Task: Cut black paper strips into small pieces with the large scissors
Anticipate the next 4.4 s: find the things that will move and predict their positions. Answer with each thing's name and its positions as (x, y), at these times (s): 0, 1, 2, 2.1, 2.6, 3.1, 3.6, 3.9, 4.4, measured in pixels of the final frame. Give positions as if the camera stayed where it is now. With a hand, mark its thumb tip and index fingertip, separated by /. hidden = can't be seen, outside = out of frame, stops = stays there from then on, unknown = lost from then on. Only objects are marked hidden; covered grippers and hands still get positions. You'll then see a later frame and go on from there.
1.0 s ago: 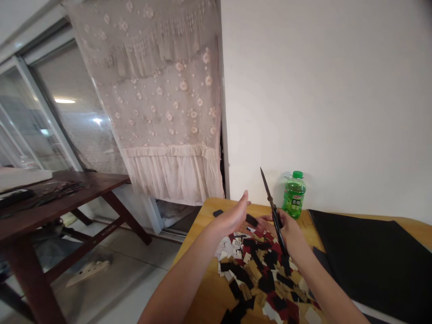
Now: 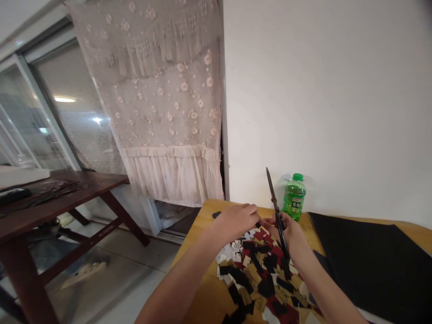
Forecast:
large black scissors: (277, 214) (305, 207) (298, 208) (295, 209) (279, 213) (298, 218) (298, 218) (295, 217) (249, 234)
narrow black paper strip: (238, 226) (221, 228) (224, 227) (226, 228) (259, 218) (261, 216) (261, 215) (257, 215) (216, 187)
left hand: (254, 224)/(253, 226) (218, 204)/(213, 201) (230, 225)/(227, 221) (234, 222)/(232, 216) (256, 231)/(247, 215) (250, 190)/(253, 212) (251, 193)/(250, 217) (246, 192)/(248, 218) (207, 171)/(215, 184)
right hand: (256, 220)/(270, 222) (278, 211)/(294, 213) (273, 216)/(288, 215) (271, 216)/(287, 216) (257, 225)/(275, 224) (264, 218)/(280, 229) (266, 217)/(280, 228) (265, 218)/(277, 228) (237, 236)/(245, 249)

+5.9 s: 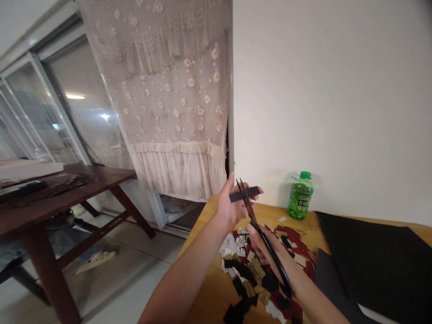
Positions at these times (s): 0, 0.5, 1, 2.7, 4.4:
large black scissors: hidden (255, 226) (255, 225) (256, 225) (289, 212)
narrow black paper strip: (244, 193) (244, 193) (244, 194) (243, 195) (260, 217)
left hand: (234, 173)/(246, 189) (234, 173)/(246, 190) (235, 173)/(245, 190) (235, 179)/(255, 185) (260, 202)/(263, 217)

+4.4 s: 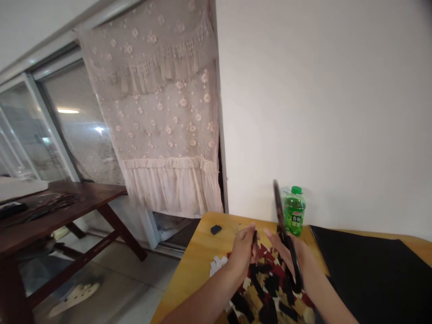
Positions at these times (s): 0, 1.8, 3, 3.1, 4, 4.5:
large black scissors: (283, 232) (327, 226) (302, 219) (302, 220) (295, 223) (297, 222)
narrow black paper strip: (255, 237) (288, 229) (280, 226) (279, 226) (268, 224) (269, 222)
left hand: (255, 220)/(258, 237) (266, 234)/(265, 242) (263, 262)/(263, 258) (265, 271)/(264, 264) (267, 226)/(268, 226) (269, 226)/(273, 224)
right hand: (260, 231)/(277, 247) (288, 231)/(305, 241) (280, 229)/(301, 234) (280, 229)/(300, 234) (271, 230)/(288, 234) (272, 228)/(290, 234)

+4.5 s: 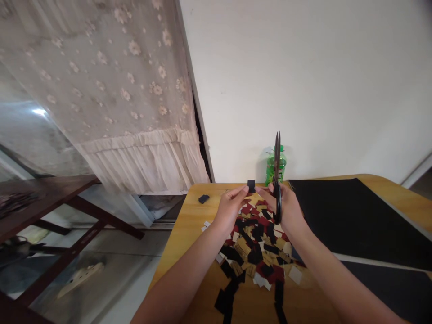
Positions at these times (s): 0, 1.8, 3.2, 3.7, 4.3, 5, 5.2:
large black scissors: (277, 180) (271, 182) (322, 164) (297, 175) (294, 173) (287, 174) (282, 177)
narrow black paper strip: (251, 185) (204, 197) hidden hidden hidden hidden hidden
black paper rectangle: hidden hidden hidden hidden (229, 182) (253, 176) (248, 179)
left hand: (251, 188)/(255, 186) (205, 200)/(203, 198) (230, 190)/(226, 189) unknown
right hand: (254, 190)/(271, 193) (253, 191)/(266, 194) (287, 176)/(306, 186) (270, 184)/(288, 190) (268, 183)/(283, 187) (262, 185)/(279, 189) (259, 187)/(275, 191)

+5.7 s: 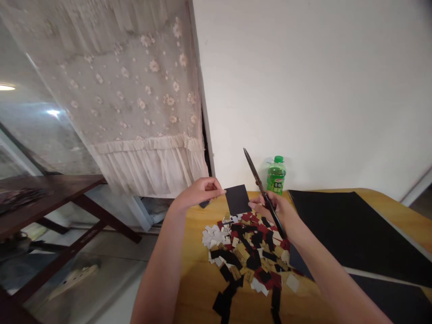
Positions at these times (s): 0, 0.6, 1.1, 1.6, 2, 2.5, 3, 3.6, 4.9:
large black scissors: (265, 194) (277, 188) (282, 185) (250, 207) (245, 209) stops
black paper rectangle: (238, 200) (236, 242) (238, 231) (220, 166) (233, 173) stops
left hand: (225, 192)/(219, 194) (232, 237)/(229, 226) (235, 231)/(231, 226) (221, 170)/(218, 172) (233, 178)/(230, 182) (233, 178)/(232, 179) (233, 178)/(235, 179) (230, 175)/(234, 184) (229, 175)/(233, 184)
right hand: (248, 205)/(264, 205) (259, 196)/(272, 199) (264, 191)/(276, 197) (237, 209)/(241, 213) (235, 212)/(233, 211) (235, 212)/(235, 217) unknown

